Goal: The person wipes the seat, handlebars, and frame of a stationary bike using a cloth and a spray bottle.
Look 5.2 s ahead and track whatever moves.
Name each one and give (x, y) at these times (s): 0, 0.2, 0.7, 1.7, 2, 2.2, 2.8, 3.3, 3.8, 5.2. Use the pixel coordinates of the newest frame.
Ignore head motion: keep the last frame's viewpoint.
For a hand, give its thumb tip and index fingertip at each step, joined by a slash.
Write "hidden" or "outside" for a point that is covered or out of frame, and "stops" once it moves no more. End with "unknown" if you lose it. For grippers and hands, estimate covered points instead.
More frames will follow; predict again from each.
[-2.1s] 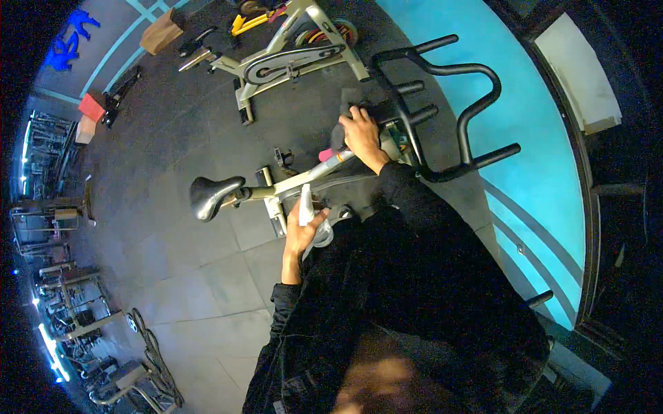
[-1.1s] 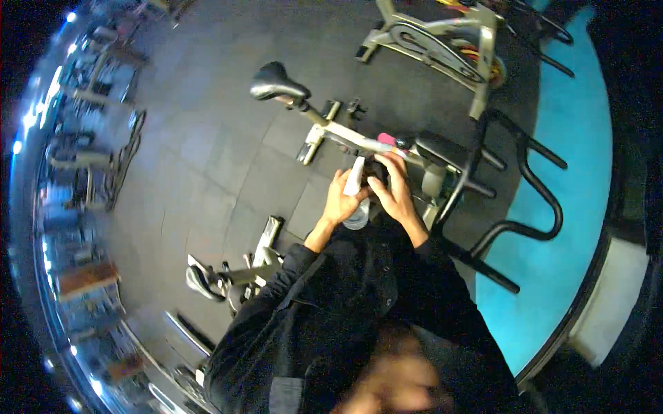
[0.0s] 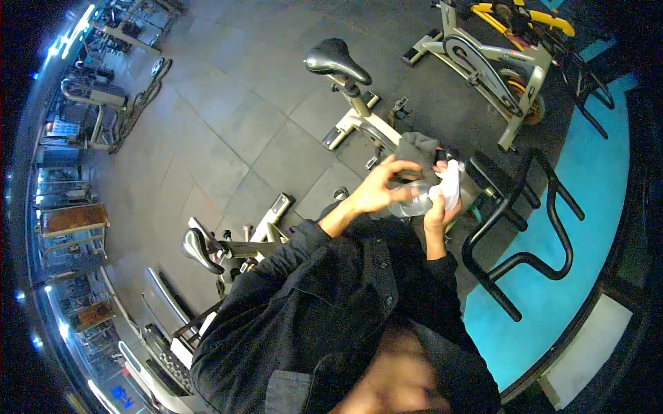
clear spray bottle with white nozzle: (422, 197) (389, 189) (331, 139) (302, 53) (291, 57) (284, 75) (273, 148) (286, 211) (295, 219) (391, 196)
dark gray cloth: (417, 153) (343, 158) (243, 155) (234, 92) (249, 62) (268, 42) (328, 55) (306, 91) (353, 104) (390, 128)
left hand: (414, 196)/(418, 169) (341, 145)/(320, 153) (238, 158)/(230, 155) (225, 84)/(220, 87) (244, 48)/(245, 51) (262, 30)/(269, 31) (322, 48)/(330, 43) (308, 80)/(314, 73) (354, 97)/(363, 85) (386, 133)/(394, 121)
right hand: (436, 190)/(449, 163) (403, 180)/(412, 155) (334, 115)/(337, 101) (299, 47)/(310, 35) (295, 47)/(309, 40) (291, 66)/(306, 62) (281, 148)/(298, 155) (298, 208)/(311, 219) (310, 220)/(322, 231) (403, 193)/(412, 194)

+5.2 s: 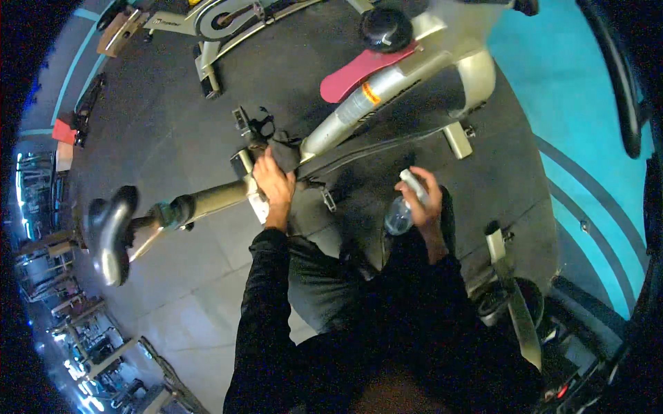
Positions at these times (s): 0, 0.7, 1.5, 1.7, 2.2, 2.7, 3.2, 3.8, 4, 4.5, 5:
clear spray bottle with white nozzle: (402, 208) (381, 189) (403, 217) (410, 218) (416, 221) stops
dark gray cloth: (280, 155) (269, 143) (335, 139) (333, 133) (408, 104) (329, 155) (306, 177) (416, 95) (418, 88) (456, 55) (460, 70)
left hand: (287, 166)/(268, 146) (275, 160)/(253, 145) (345, 162)/(359, 135) (352, 150)/(352, 122) (443, 97)/(468, 77) (354, 150)/(352, 119) (303, 172)/(280, 165) (434, 105)/(420, 71) (436, 99)/(424, 63) (494, 40)/outside (498, 34)/outside
right hand: (405, 186)/(412, 168) (371, 163)/(383, 144) (406, 195)/(411, 183) (420, 195)/(425, 186) (428, 199)/(435, 188) (436, 197)/(440, 187) (434, 198)/(438, 189) (439, 201)/(442, 193) (442, 204)/(445, 195) (437, 205)/(441, 196) (436, 203)/(439, 194)

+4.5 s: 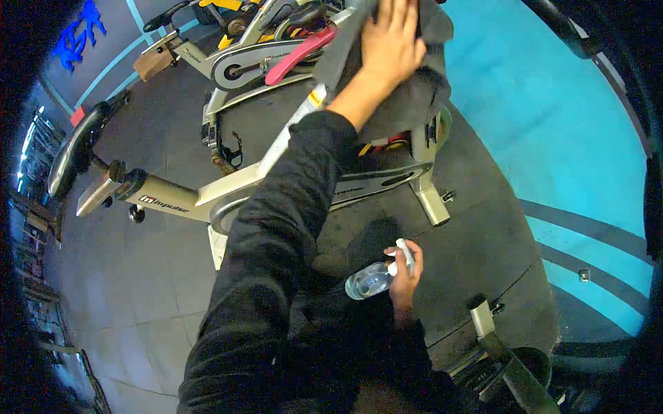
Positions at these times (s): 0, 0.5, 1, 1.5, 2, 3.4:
dark gray cloth: (392, 64) (396, 76) (399, 76) (396, 89) (394, 81) (374, 48)
left hand: (423, 44)/(406, 1) (423, 35)/outside (424, 51)/(409, 6) (428, 75)/(416, 30) (420, 69)/(388, 20) outside

